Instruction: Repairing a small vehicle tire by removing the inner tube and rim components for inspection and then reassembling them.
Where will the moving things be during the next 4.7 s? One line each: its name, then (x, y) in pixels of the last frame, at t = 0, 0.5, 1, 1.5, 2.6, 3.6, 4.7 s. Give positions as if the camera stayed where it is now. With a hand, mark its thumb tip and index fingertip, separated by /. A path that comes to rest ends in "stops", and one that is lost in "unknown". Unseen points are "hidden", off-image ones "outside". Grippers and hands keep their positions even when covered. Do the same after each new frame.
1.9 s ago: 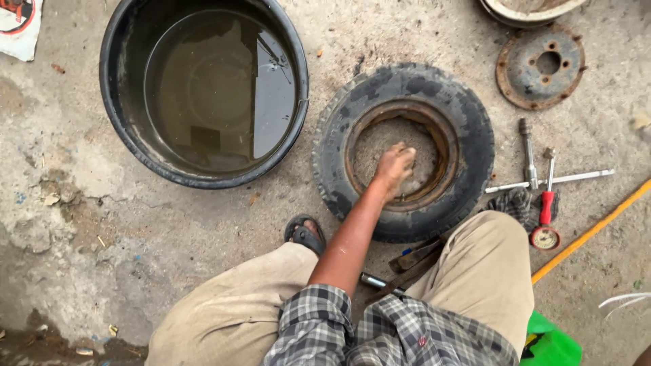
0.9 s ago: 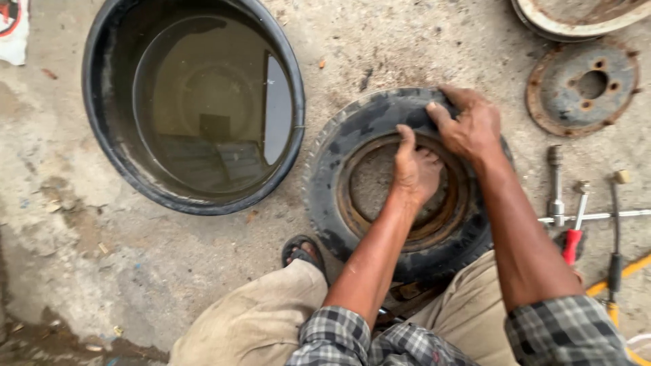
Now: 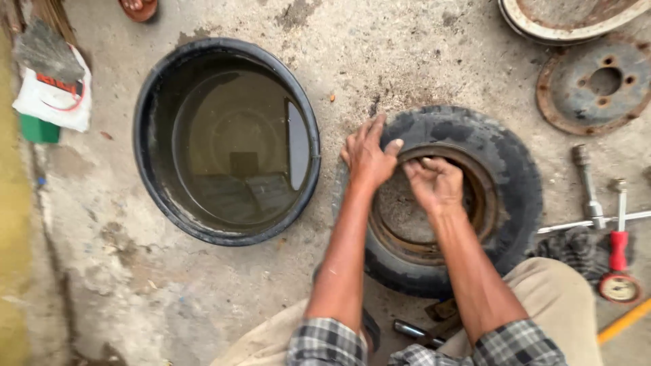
small black tire: (439, 200) (446, 208) (451, 219) (461, 221) (481, 239) (529, 227) (526, 245)
left hand: (399, 147)/(381, 119) (448, 180)/(443, 172) (467, 165)/(481, 165) (477, 175)/(481, 174) (448, 186)/(436, 120) (454, 174)/(432, 120) (458, 180)/(435, 118)
right hand: (428, 166)/(428, 150) (515, 170)/(530, 156) (496, 169)/(535, 139) (492, 216)/(545, 158) (486, 194)/(484, 175) (459, 187)/(455, 174) (502, 200)/(505, 164)

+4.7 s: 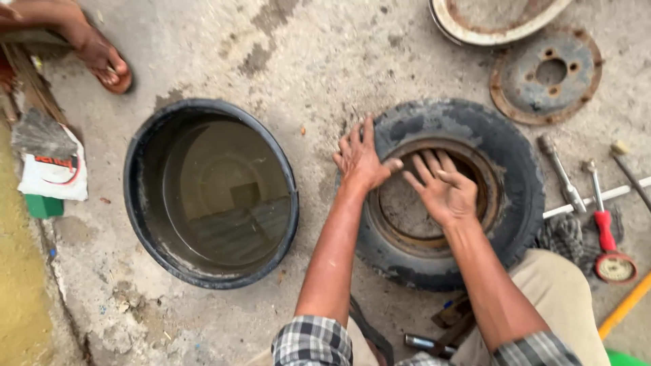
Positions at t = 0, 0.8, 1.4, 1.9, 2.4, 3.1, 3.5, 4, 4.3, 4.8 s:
small black tire: (446, 194) (420, 187) (416, 194) (402, 209) (409, 205) (400, 205) (402, 197) (403, 201) stops
left hand: (399, 160)/(366, 111) (374, 159)/(366, 111) (387, 145)/(393, 103) (406, 154)/(419, 108) (415, 187)/(409, 175) (412, 160)/(424, 158) (418, 160)/(423, 159) (423, 147)/(437, 145) (424, 163)/(425, 162) (431, 161)/(430, 160)
right hand: (434, 166)/(436, 138) (454, 155)/(466, 102) (454, 177)/(467, 115) (445, 188)/(475, 137) stops

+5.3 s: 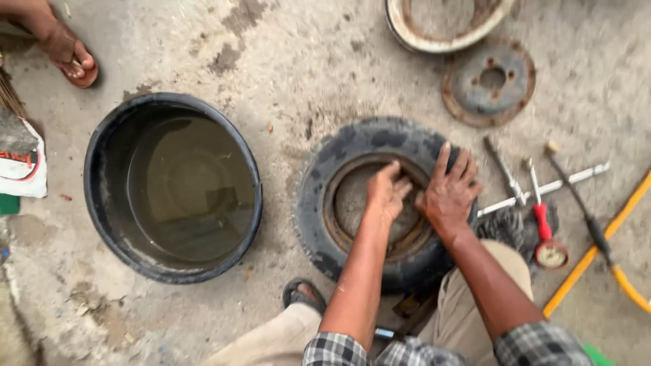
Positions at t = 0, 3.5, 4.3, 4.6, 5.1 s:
gray metal rim half: hidden (449, 12) (449, 12) (437, 26) (395, 31)
left hand: (398, 167)/(404, 166) (338, 189)/(302, 174) (343, 191)/(306, 177) stops

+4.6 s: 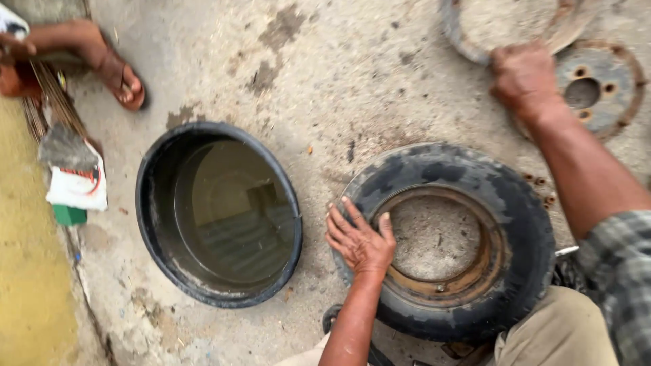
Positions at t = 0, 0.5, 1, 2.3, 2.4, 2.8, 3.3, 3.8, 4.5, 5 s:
gray metal rim half: (514, 14) (456, 25) (396, 37) hidden hidden outside (456, 13) (425, 28) (466, 8) (465, 92)
left hand: (384, 214)/(341, 199) (381, 211)/(342, 195) (386, 205)/(344, 190) (382, 203)/(342, 188) (382, 204)/(343, 189) (383, 200)/(343, 185) (381, 200)/(342, 185) (384, 200)/(345, 185) stops
right hand: (509, 60)/(508, 58) (584, 17)/(573, 25) (425, 69)/(422, 69) unknown

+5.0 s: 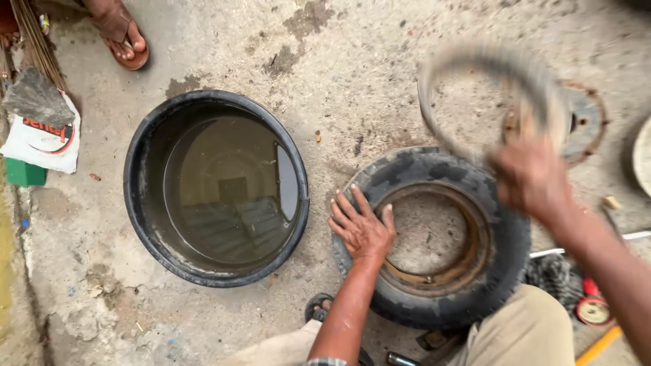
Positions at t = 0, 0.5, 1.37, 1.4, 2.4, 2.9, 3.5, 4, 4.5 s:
small black tire: (431, 238) (431, 238) (431, 238) (431, 238) (431, 238) (431, 238) (431, 238) (431, 238) (445, 231)
gray metal rim half: (491, 107) (493, 261) (499, 330) (495, 333) (433, 250) (433, 239) (429, 234) (433, 245) (439, 240)
left hand: (387, 206)/(351, 187) (408, 235)/(391, 213) (424, 318)/(417, 306) (422, 319)/(417, 306) (374, 262)/(367, 251) (379, 257)/(374, 248) (376, 252)/(366, 247) (389, 184)/(356, 161) (402, 205)/(371, 164)
right hand: (505, 164)/(491, 162) (510, 326)/(494, 309) outside outside (495, 277)/(497, 271) (489, 265)/(493, 267) (487, 260)/(498, 245) (466, 171)/(499, 142) (453, 195)/(475, 146)

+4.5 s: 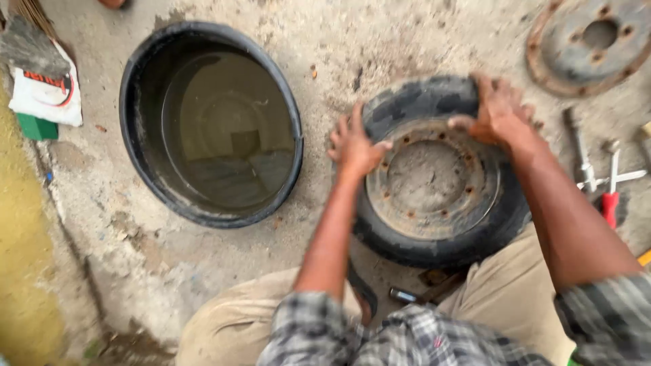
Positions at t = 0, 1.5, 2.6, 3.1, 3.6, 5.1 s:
small black tire: (439, 171) (434, 163) (443, 177) (445, 180) (465, 123) (412, 182)
gray metal rim half: (432, 178) (428, 165) (435, 180) (435, 183) (437, 86) (406, 169)
rusty white rim half: outside outside outside outside outside (601, 170)
left hand: (393, 143)/(360, 102) (421, 214)/(422, 210) (481, 276)/(476, 218) (460, 266)/(473, 222) (473, 202)/(472, 85) (334, 254)/(358, 228)
right hand: (446, 128)/(471, 75) (471, 200)/(542, 160) outside unknown

